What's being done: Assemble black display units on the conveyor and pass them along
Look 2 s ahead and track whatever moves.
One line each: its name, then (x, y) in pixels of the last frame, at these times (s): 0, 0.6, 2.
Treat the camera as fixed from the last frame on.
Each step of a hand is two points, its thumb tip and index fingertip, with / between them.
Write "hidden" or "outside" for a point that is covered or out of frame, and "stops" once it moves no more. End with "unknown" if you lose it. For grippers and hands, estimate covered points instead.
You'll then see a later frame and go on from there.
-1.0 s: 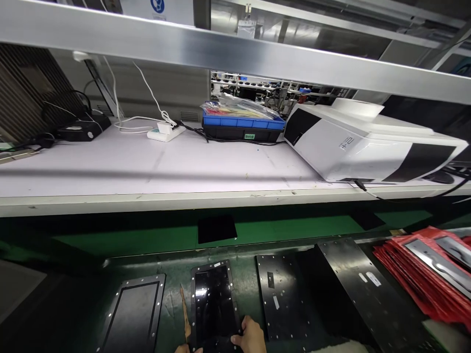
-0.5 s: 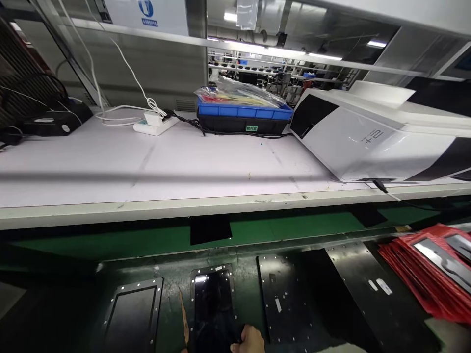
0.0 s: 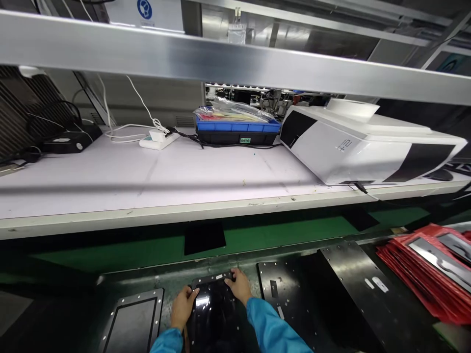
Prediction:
black fixture base plate: (213, 314) (215, 306) (214, 301)
black fixture cover with white patch: (133, 325) (133, 325) (189, 326)
glossy black display panel: (213, 315) (215, 307) (214, 302)
left hand: (196, 292)/(192, 298) (198, 284)/(195, 287) (167, 351)/(165, 352)
right hand: (229, 284)/(230, 275) (227, 275)/(228, 272) (193, 317)/(197, 323)

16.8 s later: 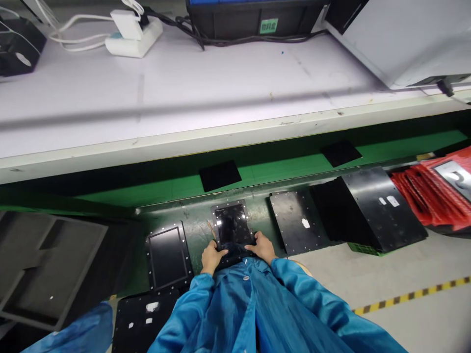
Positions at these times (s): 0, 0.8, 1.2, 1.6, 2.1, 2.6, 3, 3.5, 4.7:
left hand: (225, 249)/(217, 249) (223, 229)/(222, 232) (225, 223)/(226, 216) (227, 236)/(226, 237) (212, 225)/(219, 224) (216, 231)/(233, 234) (228, 244)/(225, 250) (224, 252)/(219, 258) (193, 226)/(178, 226)
right hand: (248, 247)/(254, 239) (248, 224)/(250, 219) (241, 225)/(243, 222) (245, 233)/(246, 237) (248, 234)/(250, 236) (244, 231)/(248, 235) (242, 229)/(244, 230) (250, 247)/(256, 246) (244, 205)/(247, 203)

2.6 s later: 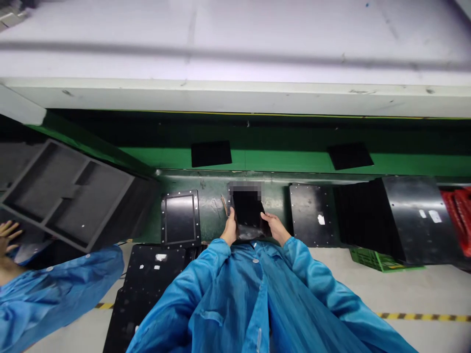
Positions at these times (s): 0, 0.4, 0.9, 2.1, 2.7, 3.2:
black fixture cover plate: (180, 218) (180, 218) (180, 218) (180, 218) (182, 217) (201, 215)
left hand: (230, 206)/(245, 214) (238, 222)/(235, 227) (233, 229)/(227, 233) (208, 197)/(194, 195) (181, 221)/(165, 229) (206, 232)/(204, 222)
right hand: (259, 213)/(260, 218) (255, 211)/(256, 213) (259, 230)/(265, 231) (262, 189)/(265, 188) (197, 231)/(198, 217) (196, 217)/(201, 216)

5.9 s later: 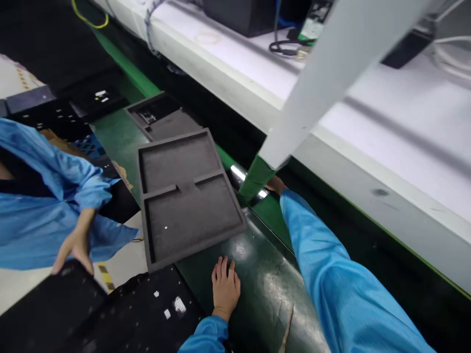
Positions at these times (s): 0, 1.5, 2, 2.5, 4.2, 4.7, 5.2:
glossy black display panel: (249, 183) hidden hidden outside stops
black fixture cover with white labels: hidden (160, 329) (163, 315) (165, 321) (235, 299) (244, 288) (244, 288)
glossy black display panel: outside outside outside outside outside (383, 303) (396, 303)
left hand: (232, 274)/(233, 262) (154, 352)/(148, 338) (160, 325)/(142, 328) (155, 332)/(147, 331) (217, 277)/(218, 278) (261, 278)/(262, 270) (313, 255)/(303, 251)

